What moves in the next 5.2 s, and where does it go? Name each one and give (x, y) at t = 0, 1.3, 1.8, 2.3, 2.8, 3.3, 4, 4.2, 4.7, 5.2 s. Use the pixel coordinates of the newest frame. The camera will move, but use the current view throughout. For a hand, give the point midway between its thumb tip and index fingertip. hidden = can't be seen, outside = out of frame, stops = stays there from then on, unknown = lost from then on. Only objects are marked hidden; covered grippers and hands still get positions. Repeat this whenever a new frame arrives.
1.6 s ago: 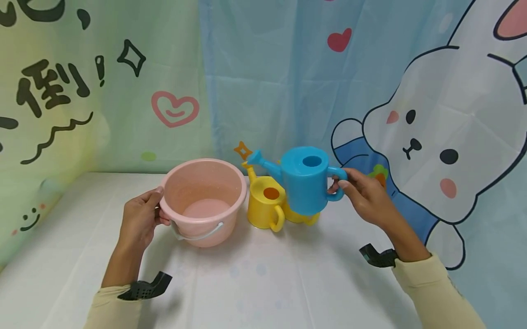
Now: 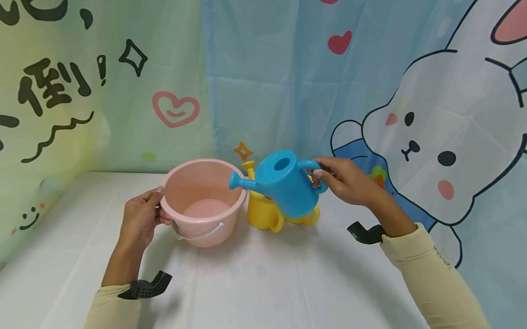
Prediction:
blue watering can: (287, 184) (284, 175) (283, 172) (283, 169) (282, 166) (281, 164) stops
right hand: (316, 175) (307, 161) (305, 156) (302, 151) (300, 148) (296, 145) (294, 143) (293, 142) stops

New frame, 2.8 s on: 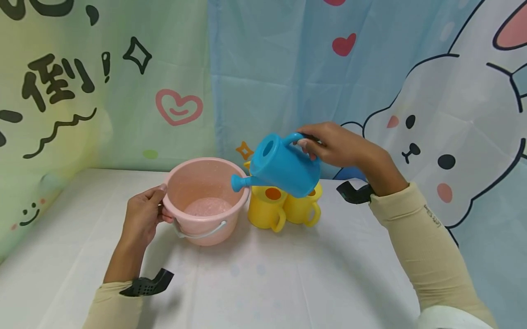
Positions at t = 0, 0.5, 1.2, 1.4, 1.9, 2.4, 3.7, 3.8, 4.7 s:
right hand: (303, 148) (300, 145) (298, 144) (297, 143) (295, 144) (293, 143) (291, 140) stops

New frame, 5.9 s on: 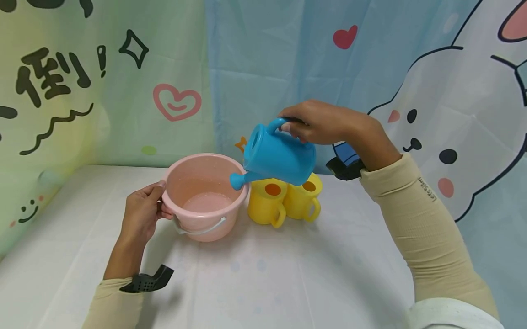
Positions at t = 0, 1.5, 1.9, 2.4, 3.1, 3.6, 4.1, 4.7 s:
blue watering can: (280, 155) (278, 156) (277, 156) (280, 162) (282, 165) (287, 163) (303, 155) (338, 147)
right hand: (289, 135) (285, 135) (286, 135) (297, 144) (306, 148) (317, 148) (337, 145) (370, 147)

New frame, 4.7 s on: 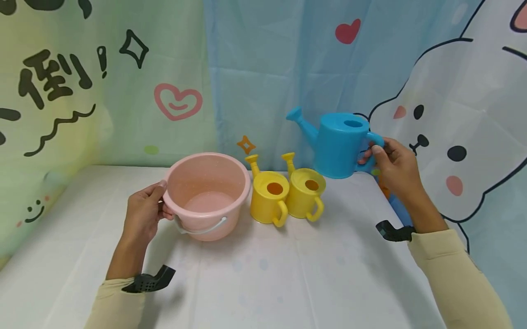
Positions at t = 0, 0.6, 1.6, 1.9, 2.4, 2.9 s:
blue watering can: (341, 145) (356, 158) (345, 184) (341, 188) (337, 193) (338, 195)
right hand: (374, 145) (384, 165) (363, 191) (360, 195) (359, 199) (357, 204)

